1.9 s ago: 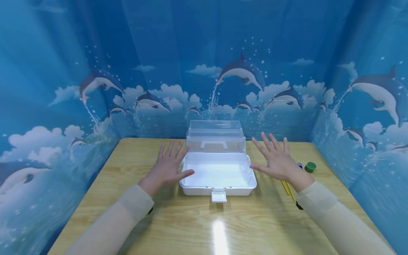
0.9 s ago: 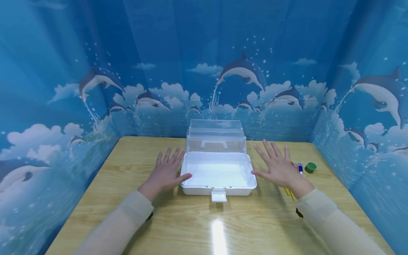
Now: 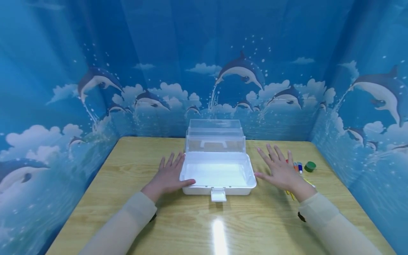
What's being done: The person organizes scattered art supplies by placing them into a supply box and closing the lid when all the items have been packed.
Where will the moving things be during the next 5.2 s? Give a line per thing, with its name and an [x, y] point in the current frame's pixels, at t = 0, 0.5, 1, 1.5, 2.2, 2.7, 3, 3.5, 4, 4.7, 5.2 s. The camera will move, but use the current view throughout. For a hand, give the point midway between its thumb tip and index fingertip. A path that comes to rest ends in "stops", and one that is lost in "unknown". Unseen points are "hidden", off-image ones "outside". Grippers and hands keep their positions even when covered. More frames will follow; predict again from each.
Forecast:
yellow paintbrush with broad tip: [287, 193] [287, 193] [287, 193] [287, 193] [287, 193] [287, 193] [287, 193] [278, 176] [277, 172] [275, 157] [271, 148]
right hand: [257, 160] [263, 159] [269, 161] [272, 166] [275, 169] [276, 169] [274, 169] [273, 166] [273, 167] [276, 159] [274, 153]

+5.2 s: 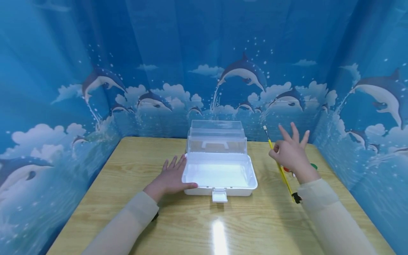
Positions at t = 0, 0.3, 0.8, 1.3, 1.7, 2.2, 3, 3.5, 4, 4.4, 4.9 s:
yellow paintbrush with broad tip: [273, 149] [269, 148] [259, 147] [245, 148] [233, 154] [224, 165] [221, 172] [221, 176] [219, 179] hidden hidden
right hand: [275, 154] [270, 152] [261, 149] [247, 149] [235, 155] [225, 166] [224, 177] [224, 180] stops

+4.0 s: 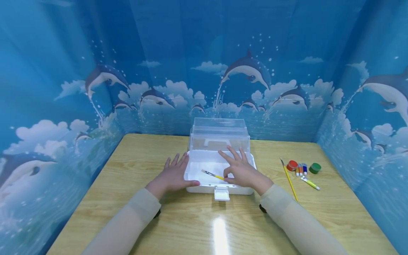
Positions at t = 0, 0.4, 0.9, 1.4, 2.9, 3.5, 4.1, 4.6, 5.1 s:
right hand: [225, 182] [225, 183] [225, 181] [229, 178] [253, 171] [269, 166] [281, 162] [284, 167] [286, 173]

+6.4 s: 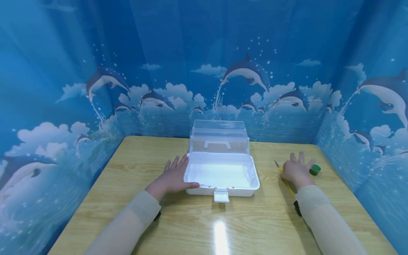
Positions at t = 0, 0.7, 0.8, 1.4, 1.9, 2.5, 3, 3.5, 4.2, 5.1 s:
yellow paintbrush with fine tip: [286, 181] [283, 178] [283, 177] [282, 167] [278, 159] [268, 154] [251, 153] [235, 162] [229, 171] [227, 177]
right hand: [284, 176] [280, 176] [279, 175] [279, 166] [276, 158] [267, 152] [251, 151] [234, 159] [230, 172] [227, 179]

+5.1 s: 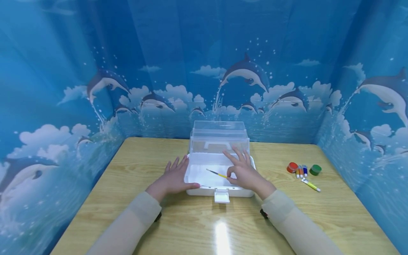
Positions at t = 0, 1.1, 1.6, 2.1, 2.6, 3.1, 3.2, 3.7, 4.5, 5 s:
right hand: [228, 180] [226, 182] [231, 178] [238, 175] [250, 172] [265, 170] [267, 170] [282, 171] [297, 175] [303, 180]

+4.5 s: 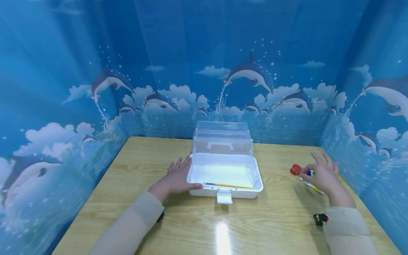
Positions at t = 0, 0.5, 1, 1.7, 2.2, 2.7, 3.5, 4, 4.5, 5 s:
yellow paint tube: [314, 187] [314, 187] [314, 187] [309, 187] [307, 184] [306, 175] [290, 161] [277, 152] [255, 151] [245, 151]
right hand: [301, 177] [306, 182] [309, 186] [311, 190] [308, 187] [308, 179] [289, 164] [276, 155] [255, 152] [245, 153]

